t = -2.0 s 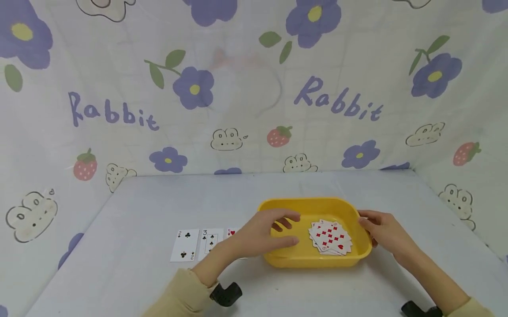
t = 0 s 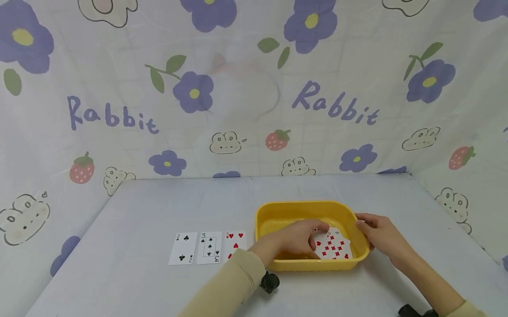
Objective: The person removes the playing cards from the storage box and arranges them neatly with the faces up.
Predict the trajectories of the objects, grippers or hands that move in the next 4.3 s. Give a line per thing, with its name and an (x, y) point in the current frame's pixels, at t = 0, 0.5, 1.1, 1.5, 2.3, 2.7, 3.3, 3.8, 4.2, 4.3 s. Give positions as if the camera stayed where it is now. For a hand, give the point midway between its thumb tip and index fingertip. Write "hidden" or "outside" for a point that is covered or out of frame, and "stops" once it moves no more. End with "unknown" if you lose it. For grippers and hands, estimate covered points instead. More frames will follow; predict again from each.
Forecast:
ten of diamonds card: (330, 247) (329, 246) (324, 239) (325, 241) (324, 241) (324, 241) (325, 241) (325, 241) (319, 227) (316, 223)
left hand: (324, 236) (323, 234) (321, 230) (320, 232) (320, 231) (320, 233) (320, 232) (320, 233) (313, 222) (309, 218)

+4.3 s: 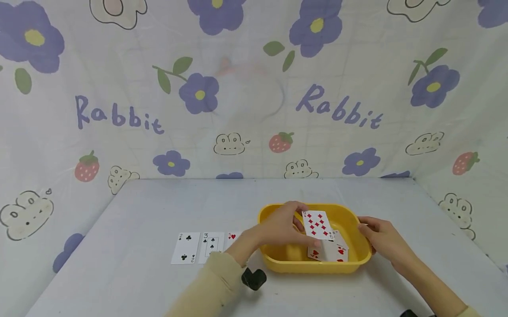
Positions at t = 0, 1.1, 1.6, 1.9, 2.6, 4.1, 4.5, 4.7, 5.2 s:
ten of diamonds card: (318, 225) (161, 233) (160, 245) stops
left hand: (311, 220) (172, 226) (171, 236) (171, 240) (170, 233) (227, 221) (263, 229) (296, 228) (316, 232)

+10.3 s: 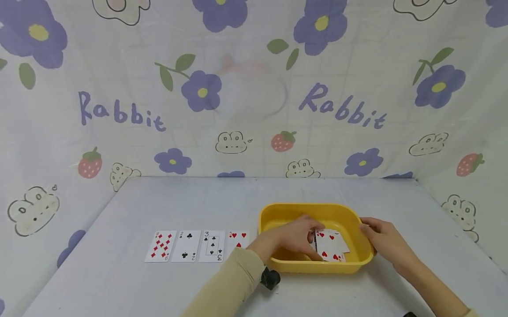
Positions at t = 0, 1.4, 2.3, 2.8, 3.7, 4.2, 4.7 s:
four of hearts card: (329, 247) (144, 236) (139, 246) stops
left hand: (322, 236) (153, 231) (147, 237) (148, 237) (147, 230) (149, 220) (258, 221)

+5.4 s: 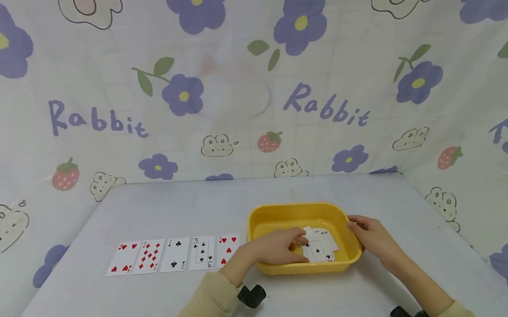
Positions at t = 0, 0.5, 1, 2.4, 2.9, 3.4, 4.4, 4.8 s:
ten of clubs card: hidden hidden hidden hidden (307, 241) (313, 240) (231, 239) (134, 245)
ace of spades card: (317, 250) (310, 242) (309, 242) (310, 243) (321, 243) (328, 247) stops
left hand: (307, 236) (306, 230) (307, 231) (308, 231) (310, 229) (311, 228) (237, 229) (150, 236)

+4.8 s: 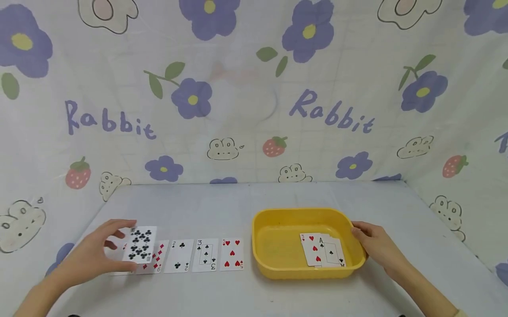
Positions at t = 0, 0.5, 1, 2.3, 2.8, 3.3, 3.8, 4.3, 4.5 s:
ten of clubs card: (140, 245) (98, 258) (103, 258) stops
left hand: (155, 236) (115, 248) (120, 245) (320, 225) (325, 236) (321, 238) (324, 241) stops

